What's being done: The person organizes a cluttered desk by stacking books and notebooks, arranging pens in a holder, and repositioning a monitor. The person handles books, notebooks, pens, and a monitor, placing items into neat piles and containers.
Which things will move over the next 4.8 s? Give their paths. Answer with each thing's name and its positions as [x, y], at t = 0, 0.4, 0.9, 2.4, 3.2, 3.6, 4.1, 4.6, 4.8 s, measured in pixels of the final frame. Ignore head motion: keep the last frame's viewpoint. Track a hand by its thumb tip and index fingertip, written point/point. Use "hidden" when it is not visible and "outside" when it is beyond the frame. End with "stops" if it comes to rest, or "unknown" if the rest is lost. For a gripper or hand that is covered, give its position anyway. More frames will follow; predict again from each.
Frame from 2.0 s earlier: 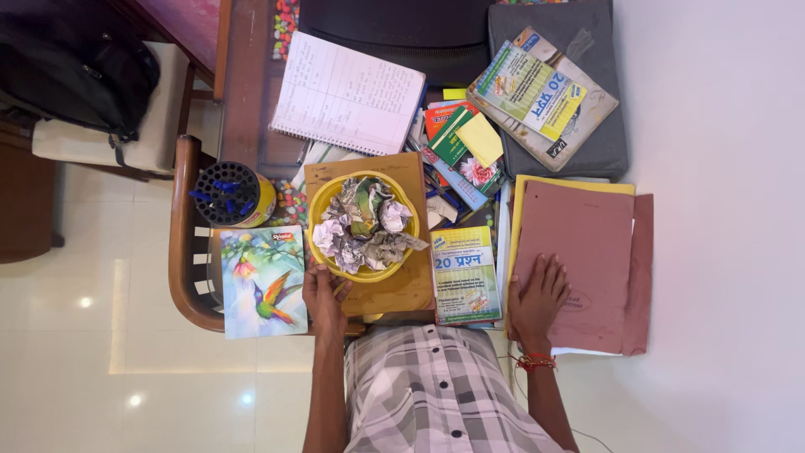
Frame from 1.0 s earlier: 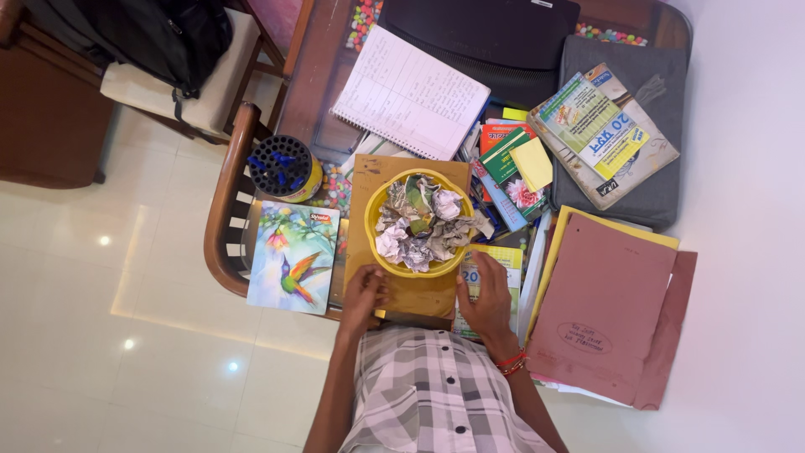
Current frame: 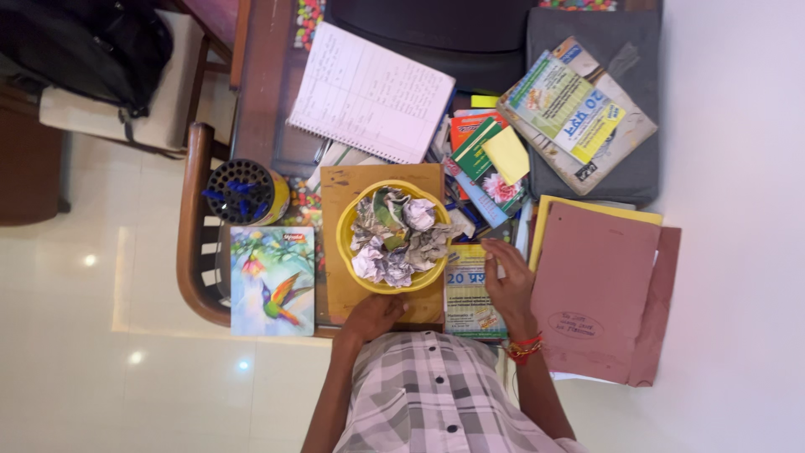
yellow bowl of crumpled paper: [394, 237] [394, 237] [394, 237] [440, 266] [319, 272] stops
mustard-brown folder: [382, 245] [382, 245] [365, 261] [223, 150] [250, 171] [506, 270] [503, 274] [565, 270] [575, 271]
left hand: [406, 307]/[400, 305] [379, 319]/[371, 298] [342, 334]/[344, 315] [187, 257]/[185, 239] [212, 287]/[212, 263] [377, 305]/[381, 285] [462, 278]/[462, 257] [515, 324]/[521, 309] [532, 319]/[529, 294]
right hand: [489, 253]/[485, 243] [459, 269]/[454, 263] [388, 313]/[380, 311] [451, 314]/[455, 305] [406, 297]/[399, 284] [491, 351]/[504, 342] [531, 343]/[527, 336] [638, 338]/[660, 328] [647, 333]/[669, 326]

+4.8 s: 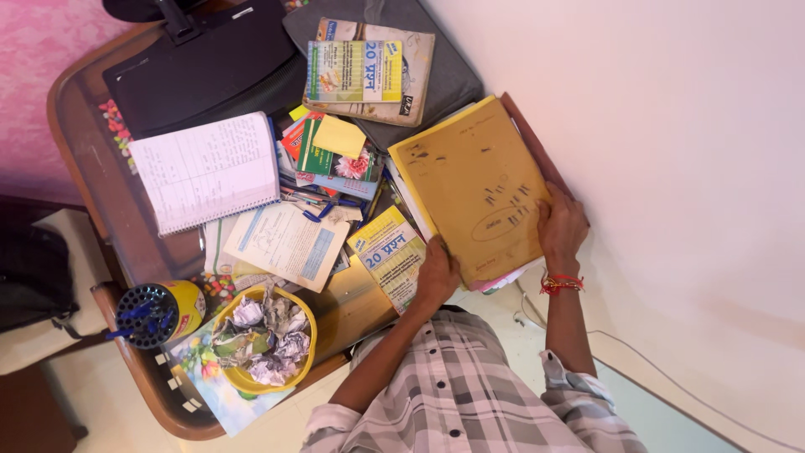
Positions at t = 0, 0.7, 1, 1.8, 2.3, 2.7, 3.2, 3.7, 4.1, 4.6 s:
yellow-green '20 प्रश्न' book: [392, 257] [392, 257] [392, 257] [392, 257] [392, 257] [392, 257] [392, 257] [390, 257] [385, 262] [366, 286]
left hand: [454, 256]/[440, 238] [439, 263]/[431, 232] [404, 265]/[393, 243] [339, 240]/[329, 224] [342, 240]/[331, 222] [343, 239]/[331, 222] [341, 248]/[335, 233] [348, 267]/[349, 262] [363, 277]/[356, 276] [337, 314]/[327, 297]
right hand: [540, 202]/[550, 184] [457, 250]/[462, 224] [430, 243]/[435, 218] [391, 140]/[399, 123] [365, 97]/[405, 85] [382, 85]/[394, 81] [347, 180]/[345, 159] [348, 182]/[347, 157] [374, 251]/[381, 219] [373, 288]/[374, 266]

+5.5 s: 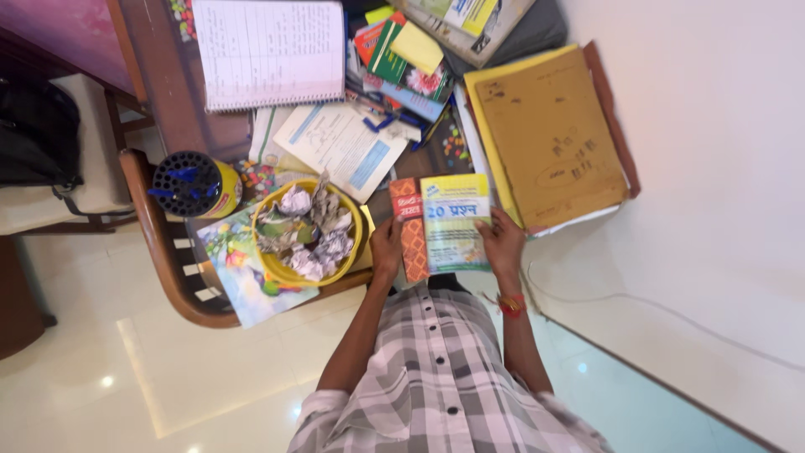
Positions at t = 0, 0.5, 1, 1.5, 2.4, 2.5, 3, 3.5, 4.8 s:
yellow-green '20 प्रश्न' book: [457, 223] [582, 194] [463, 204] [433, 209] [433, 200] stops
red Hindi book: [410, 229] [443, 211] [431, 208] hidden hidden hidden hidden hidden hidden
pink pen: hidden [497, 200] [487, 193] [476, 186] [344, 145] [304, 151] [171, 157] [135, 177] hidden
left hand: [401, 216]/[404, 221] [418, 200]/[409, 191] [418, 206]/[411, 191] [409, 215]/[396, 195] [241, 252]/[244, 246] [228, 255]/[231, 248] [192, 238]/[190, 233] [149, 220]/[124, 199] [109, 183]/[101, 169]
right hand: [476, 223]/[485, 208] [612, 194]/[616, 181] [496, 190]/[498, 176] [482, 190]/[485, 181] [355, 137]/[365, 109] [319, 141]/[323, 113] [195, 148]/[181, 128] [162, 173]/[147, 157] [221, 147]/[226, 144]

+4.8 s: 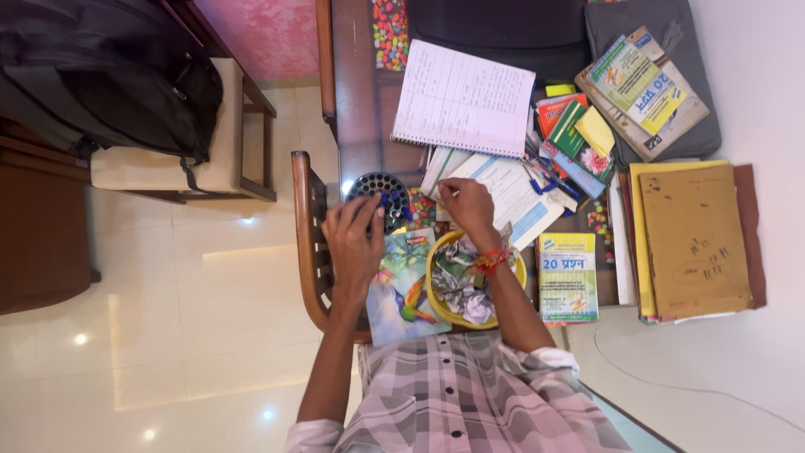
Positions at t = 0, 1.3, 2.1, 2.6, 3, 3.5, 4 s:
blue-capped pen: hidden [429, 145] [355, 187] [390, 191] [382, 184] [344, 179] [352, 182]
slim grey metal tool: hidden hidden [444, 188] [409, 193] [401, 196] [407, 211] hidden
left hand: [381, 210]/[378, 195] [421, 176]/[414, 151] [372, 201]/[370, 192] [399, 201]/[396, 190] [386, 199]/[382, 185] [352, 185]/[347, 178] [358, 187]/[352, 179]
right hand: [441, 186]/[440, 183] [437, 181]/[442, 192] [458, 192]/[458, 186] [397, 224]/[395, 216] [398, 199]/[395, 201] [404, 192]/[411, 152] [398, 198]/[397, 172]

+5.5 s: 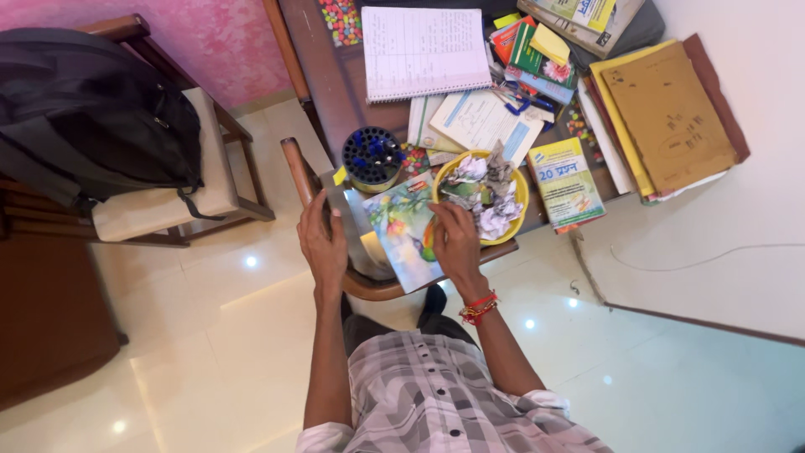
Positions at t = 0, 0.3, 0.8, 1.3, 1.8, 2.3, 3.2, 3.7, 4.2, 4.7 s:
hummingbird notebook: [413, 232] [419, 231] [402, 239] [397, 254] [402, 247] stops
open spiral notebook: [425, 53] [425, 53] [425, 53] [425, 53] [425, 53] [425, 53] [408, 46] [416, 66] [420, 39] outside
left hand: [335, 211]/[324, 191] [293, 222]/[292, 202] [306, 243]/[306, 222] [306, 248]/[312, 243] [224, 163]/[236, 152] [201, 37]/[201, 3] outside outside outside [330, 10]/[352, 5]
right hand: [441, 223]/[432, 205] [413, 255]/[436, 239] [386, 276]/[411, 270] [383, 286]/[393, 284] [360, 275]/[386, 303] [298, 126]/[315, 119] outside [335, 11]/outside [363, 10]/outside outside

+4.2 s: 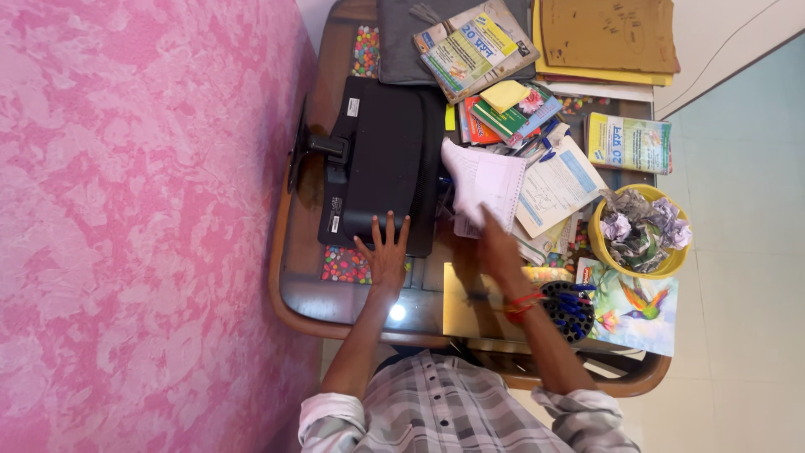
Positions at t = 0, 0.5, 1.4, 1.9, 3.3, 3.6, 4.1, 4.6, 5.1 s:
open spiral notebook: [485, 189] [532, 158] [514, 191] stops
black monitor: [382, 165] [382, 165] [391, 167] [390, 167] [391, 162] [367, 151] [349, 163] [328, 138] [302, 141]
left hand: [393, 264]/[405, 219] [412, 257]/[429, 235] [419, 261]/[430, 253] [423, 257]/[433, 250] [423, 272]/[420, 269] [381, 264]/[372, 264] [348, 278]/[327, 280] [284, 267]/[256, 273] [219, 257]/[214, 243]
right hand: [484, 233]/[483, 204] [531, 215]/[510, 191] [447, 169]/[447, 179] [439, 155]/[434, 160] [426, 143]/[433, 141] [386, 132]/[400, 119] [363, 235]/[334, 192] [300, 221]/[259, 224] [252, 214]/[211, 212]

